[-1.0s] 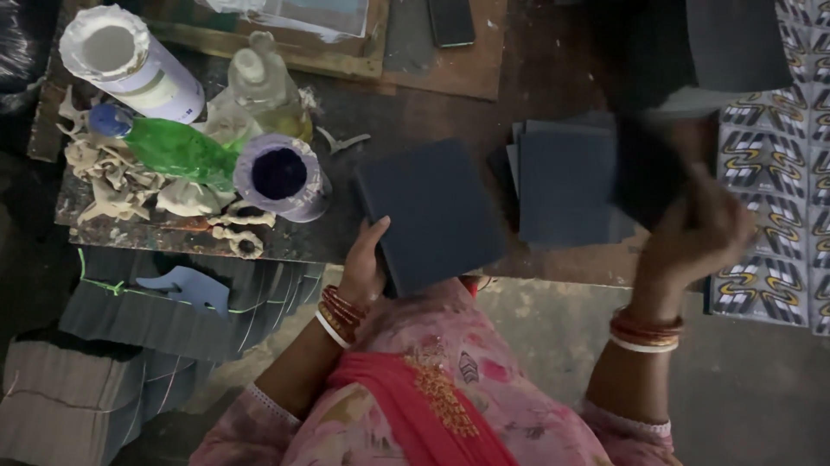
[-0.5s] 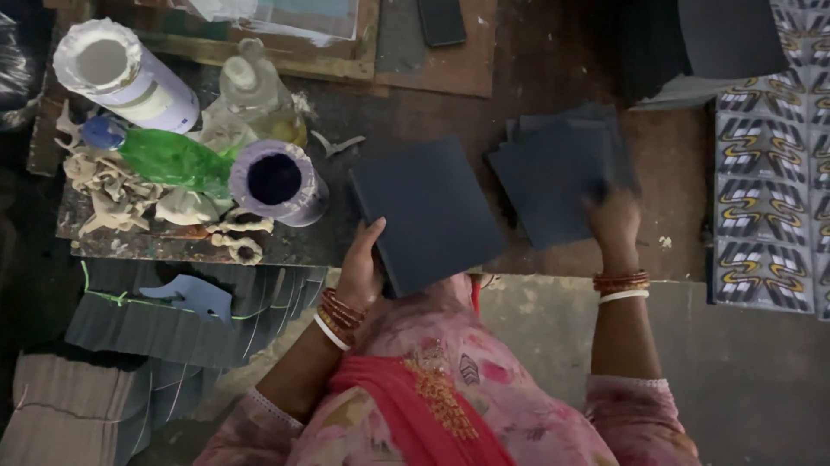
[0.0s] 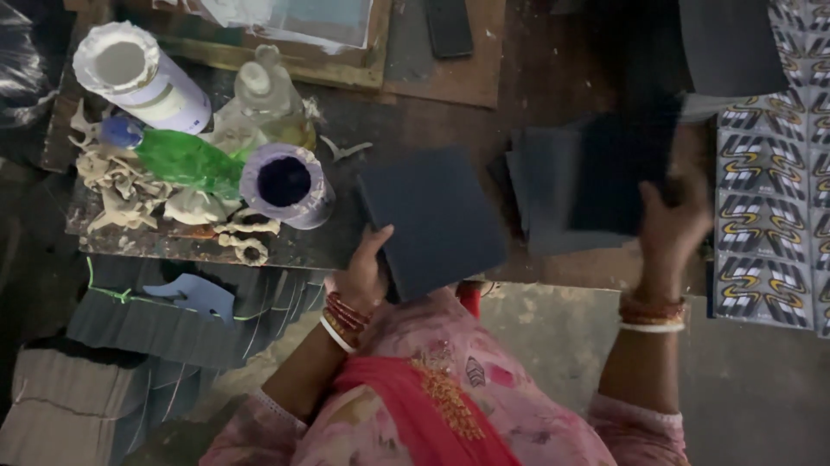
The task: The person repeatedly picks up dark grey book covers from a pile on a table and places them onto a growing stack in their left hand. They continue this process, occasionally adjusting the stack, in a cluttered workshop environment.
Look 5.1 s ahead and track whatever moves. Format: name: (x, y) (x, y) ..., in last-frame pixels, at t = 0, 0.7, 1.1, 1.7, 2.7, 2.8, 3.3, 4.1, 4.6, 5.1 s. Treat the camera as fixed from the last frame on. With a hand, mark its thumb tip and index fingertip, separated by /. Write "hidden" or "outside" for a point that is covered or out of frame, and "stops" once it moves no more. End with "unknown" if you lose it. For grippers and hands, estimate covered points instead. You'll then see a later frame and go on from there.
dark grey cover sheet: hidden (625, 142) (590, 204) hidden hidden hidden hidden hidden hidden hidden
dark grey cover sheet: hidden hidden hidden hidden (527, 182) (594, 178) hidden hidden hidden hidden
dark grey cover sheet: hidden hidden hidden hidden hidden hidden (590, 147) (590, 194) hidden hidden
dark grey cover sheet: hidden hidden hidden hidden hidden hidden hidden (453, 207) (589, 178) (591, 188)
left hand: (385, 226)/(394, 211) (388, 224)/(401, 211) (393, 227)/(401, 211) (396, 226)/(405, 212) (396, 223)/(404, 207) (401, 227)/(404, 205) (395, 219)/(400, 203) (407, 223)/(403, 203) (388, 217)/(396, 205) (400, 237)/(405, 212)
right hand: (641, 191)/(662, 184) (645, 178)/(645, 163) (474, 212)/(489, 192) (606, 188)/(616, 173) (588, 195)/(594, 191) (621, 181)/(638, 168) (621, 186)/(617, 178) (528, 204)/(538, 189) (526, 197)/(540, 183) (504, 197)/(512, 170)

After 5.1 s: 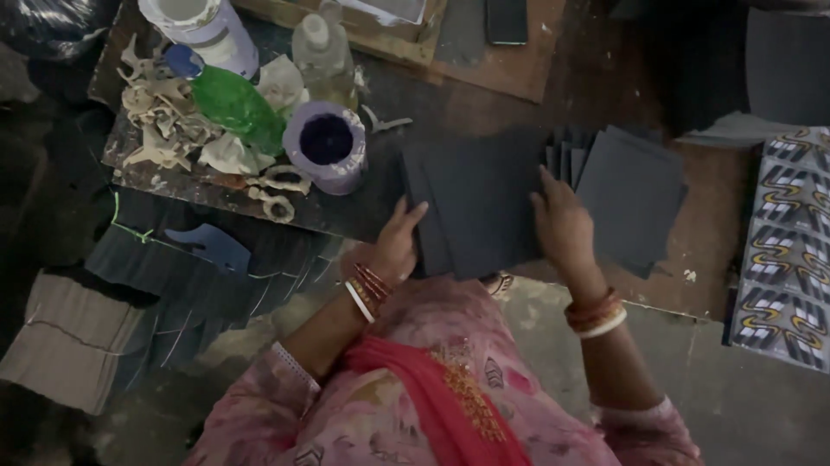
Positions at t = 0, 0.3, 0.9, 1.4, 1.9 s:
stack of dark grey covers: (467, 210) (466, 206) (468, 211) (479, 209) (495, 206)
left hand: (421, 224)/(429, 199) (416, 232)/(430, 204) (428, 213)/(427, 190) (456, 212)/(460, 195) (459, 215)/(456, 191)
right hand: (534, 196)/(545, 168) (507, 205)/(533, 181) (535, 216)/(550, 209) (543, 202)/(547, 190) (536, 221)/(537, 204)

